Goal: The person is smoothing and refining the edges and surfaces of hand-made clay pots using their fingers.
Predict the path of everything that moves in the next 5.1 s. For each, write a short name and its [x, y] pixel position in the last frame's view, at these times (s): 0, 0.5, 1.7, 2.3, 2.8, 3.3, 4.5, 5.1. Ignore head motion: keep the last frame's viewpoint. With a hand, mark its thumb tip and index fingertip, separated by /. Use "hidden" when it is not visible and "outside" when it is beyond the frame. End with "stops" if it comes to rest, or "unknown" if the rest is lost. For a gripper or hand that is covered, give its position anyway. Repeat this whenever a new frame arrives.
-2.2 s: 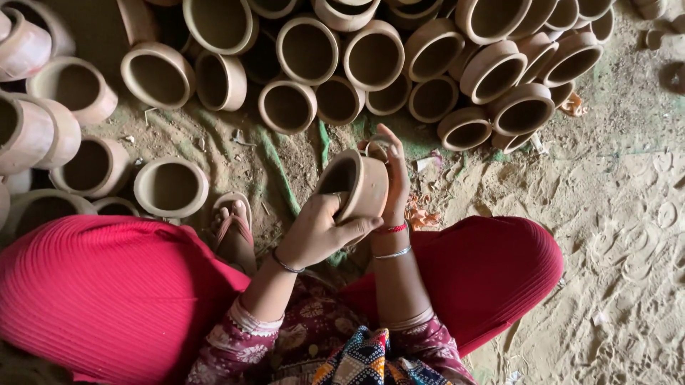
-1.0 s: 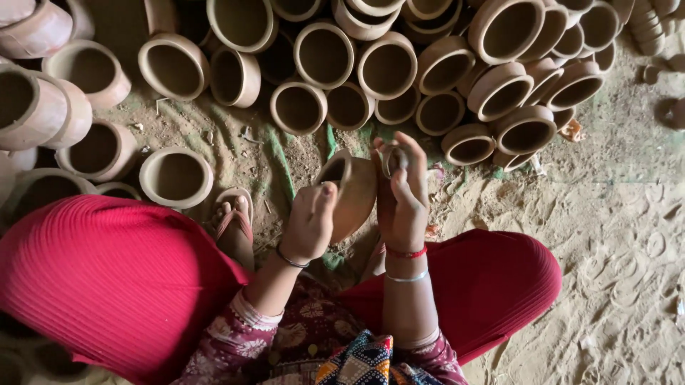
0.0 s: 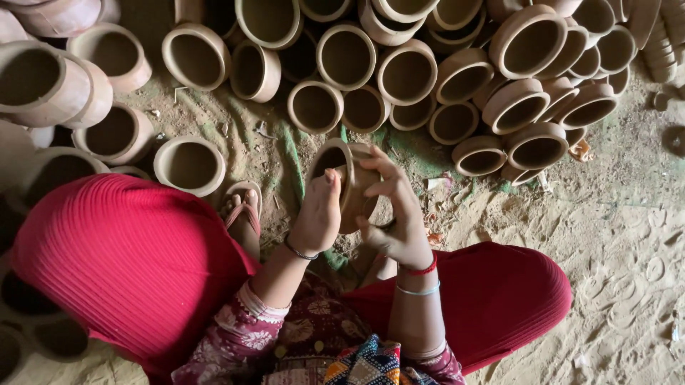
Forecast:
small clay pot: [345, 185] [349, 182] [359, 198] [379, 195] [369, 185] [368, 188] [384, 196] [404, 242]
metal ring scraper: [379, 210] [400, 197] hidden [426, 164] [420, 164] [413, 164] [427, 162] [432, 220]
left hand: [331, 176]/[349, 183] [356, 200]/[351, 198] [378, 216]/[381, 192] [389, 220]/[381, 212] [387, 226]/[377, 205] [370, 193]/[359, 212] [394, 225]/[375, 211] [387, 244]/[386, 241]
right hand: [361, 215]/[368, 188] [381, 207]/[390, 180] [380, 176]/[356, 177] [444, 165]/[428, 146] [410, 161]/[400, 149] [419, 170]/[423, 143] [450, 164]/[428, 159] [426, 227]/[428, 195]

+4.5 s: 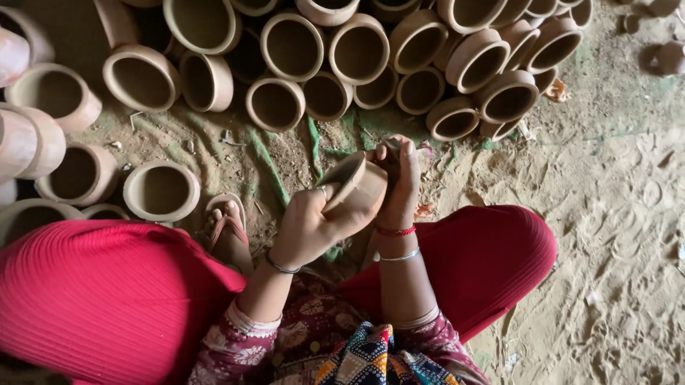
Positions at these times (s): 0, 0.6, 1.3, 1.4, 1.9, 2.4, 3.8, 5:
small clay pot: [353, 190] [381, 233] [620, 11] [628, 9] outside [602, 12] [573, 54] [573, 54]
wide-rimmed clay pot: [162, 191] [162, 191] [162, 191] [162, 191] [162, 191] [162, 191] [162, 191] [182, 179]
metal ring scraper: [392, 148] [401, 207] [534, 99] [546, 88] [597, 48] hidden hidden hidden
left hand: [366, 218]/[348, 206] [361, 240]/[363, 235] [332, 167]/[338, 157] [330, 168]/[338, 160] [326, 180]/[335, 178] [333, 188]/[339, 182] [306, 165]/[293, 150] [204, 178]/[196, 186]
right hand: [415, 146]/[392, 144] [394, 216]/[394, 182] [596, 16]/[585, 19] [624, 17]/[608, 21] [627, 42]/[603, 41] [594, 43]/[573, 51] [548, 88]/[564, 78] [476, 83]/[464, 69]

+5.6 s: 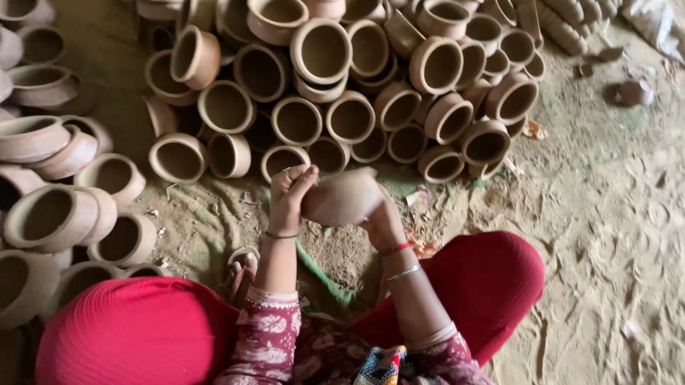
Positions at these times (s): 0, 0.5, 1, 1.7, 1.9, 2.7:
wide-rimmed clay pot: [342, 198] [346, 219] [348, 223] [341, 221] [340, 220] [344, 246]
left hand: [308, 174]/[312, 180] [322, 216]/[324, 183] [318, 218]/[329, 172] [318, 209]/[281, 157] [325, 212]/[292, 157] [343, 230]/[345, 173]
right hand: [375, 186]/[364, 179] [403, 185]/[389, 167] [370, 218]/[368, 192] [386, 213]/[371, 187] [369, 222]/[361, 195] [355, 251]/[352, 227]

